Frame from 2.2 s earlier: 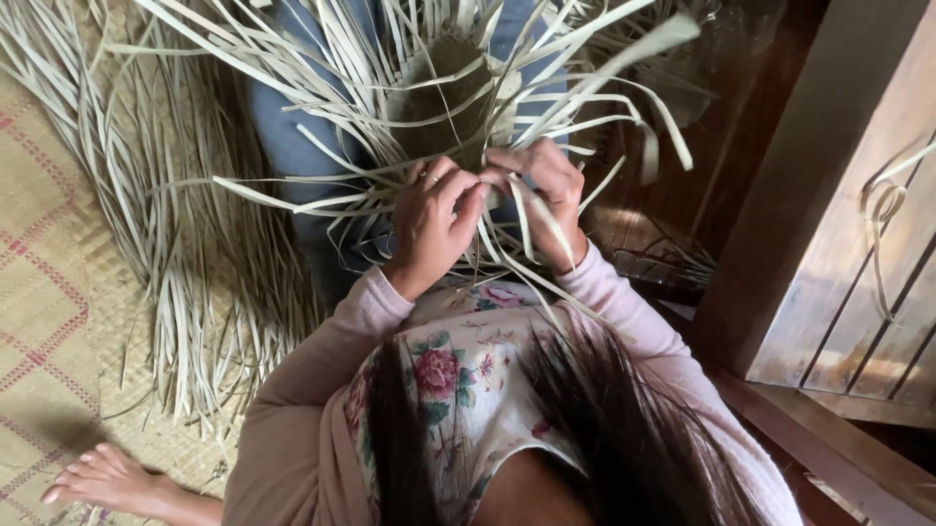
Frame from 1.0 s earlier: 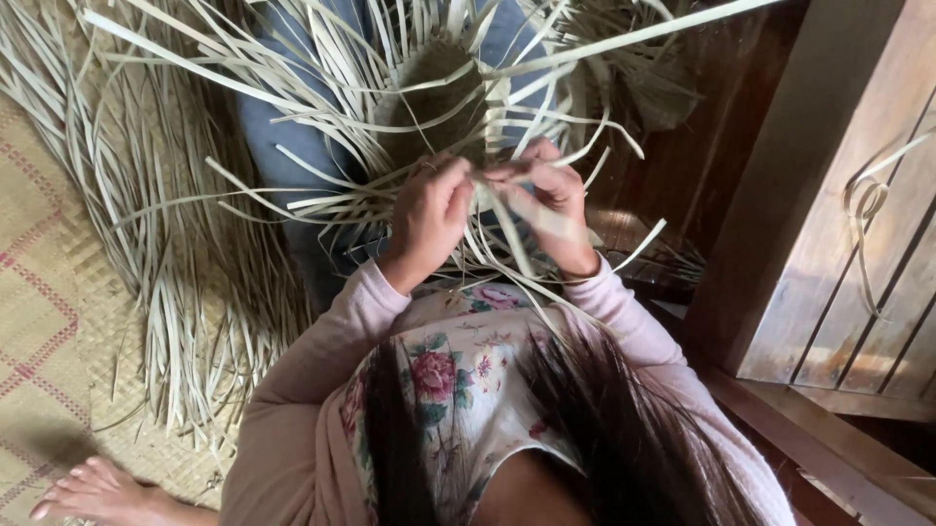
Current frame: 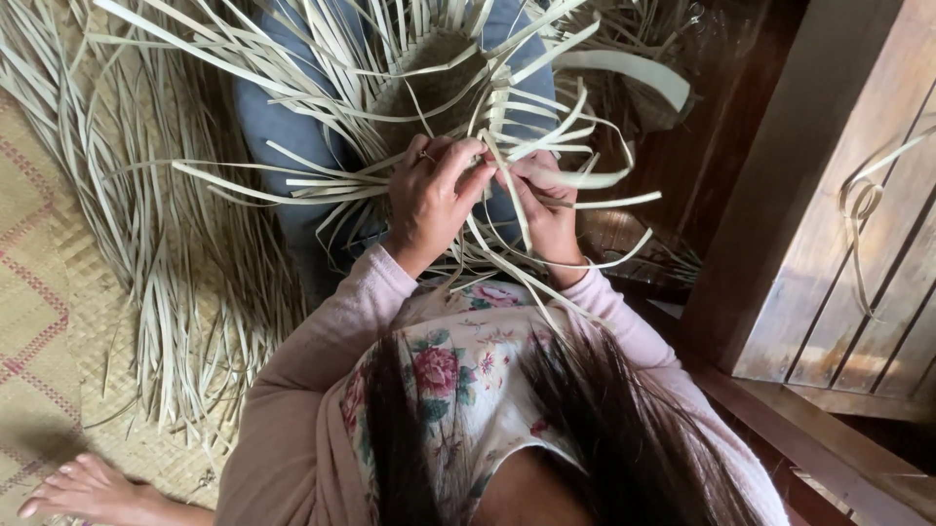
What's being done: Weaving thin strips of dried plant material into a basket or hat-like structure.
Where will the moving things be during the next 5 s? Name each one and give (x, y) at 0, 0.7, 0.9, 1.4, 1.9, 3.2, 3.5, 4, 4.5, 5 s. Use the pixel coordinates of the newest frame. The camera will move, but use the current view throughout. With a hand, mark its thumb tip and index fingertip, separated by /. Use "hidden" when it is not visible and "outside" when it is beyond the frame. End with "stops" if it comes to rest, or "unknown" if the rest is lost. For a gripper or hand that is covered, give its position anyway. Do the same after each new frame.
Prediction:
left hand: (496, 163)/(483, 155) (354, 149)/(390, 170) (415, 180)/(445, 203) (435, 165)/(440, 155) (450, 175)/(455, 167) (458, 182)/(466, 182) (472, 183)/(467, 189) (466, 170)/(470, 180) (472, 174)/(478, 175) (476, 156)/(475, 168)
right hand: (496, 175)/(493, 168) (502, 169)/(477, 143) (483, 166)/(468, 154) (482, 183)/(463, 154) (486, 185)/(467, 156) (488, 191)/(486, 188) (481, 173)/(489, 153) (482, 210)/(484, 207) (502, 175)/(494, 168) (558, 301)/(496, 269)

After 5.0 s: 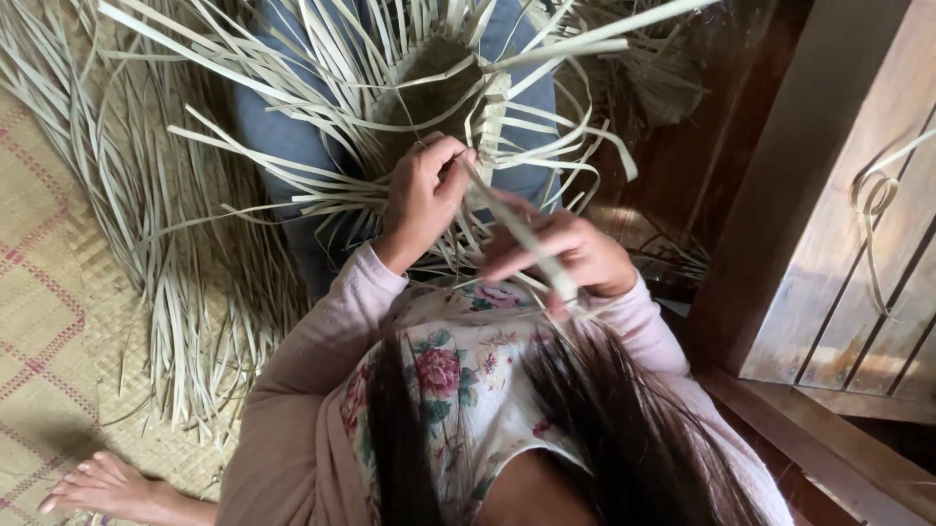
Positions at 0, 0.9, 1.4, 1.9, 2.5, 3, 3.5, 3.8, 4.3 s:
left hand: (476, 159)/(475, 170) (494, 163)/(461, 183) (413, 174)/(414, 182) (424, 175)/(435, 162) (446, 166)/(451, 177) (455, 188)/(468, 196) (467, 183)/(472, 189) (477, 191)/(476, 201) (472, 163)/(471, 186)
right hand: (557, 302)/(495, 271) (494, 207)/(490, 189) (475, 224)/(457, 220) (444, 245)/(448, 216) (476, 206)/(465, 188) (487, 194)/(474, 187) (489, 182)/(480, 170) (489, 151)/(487, 135) (490, 202)/(516, 215)

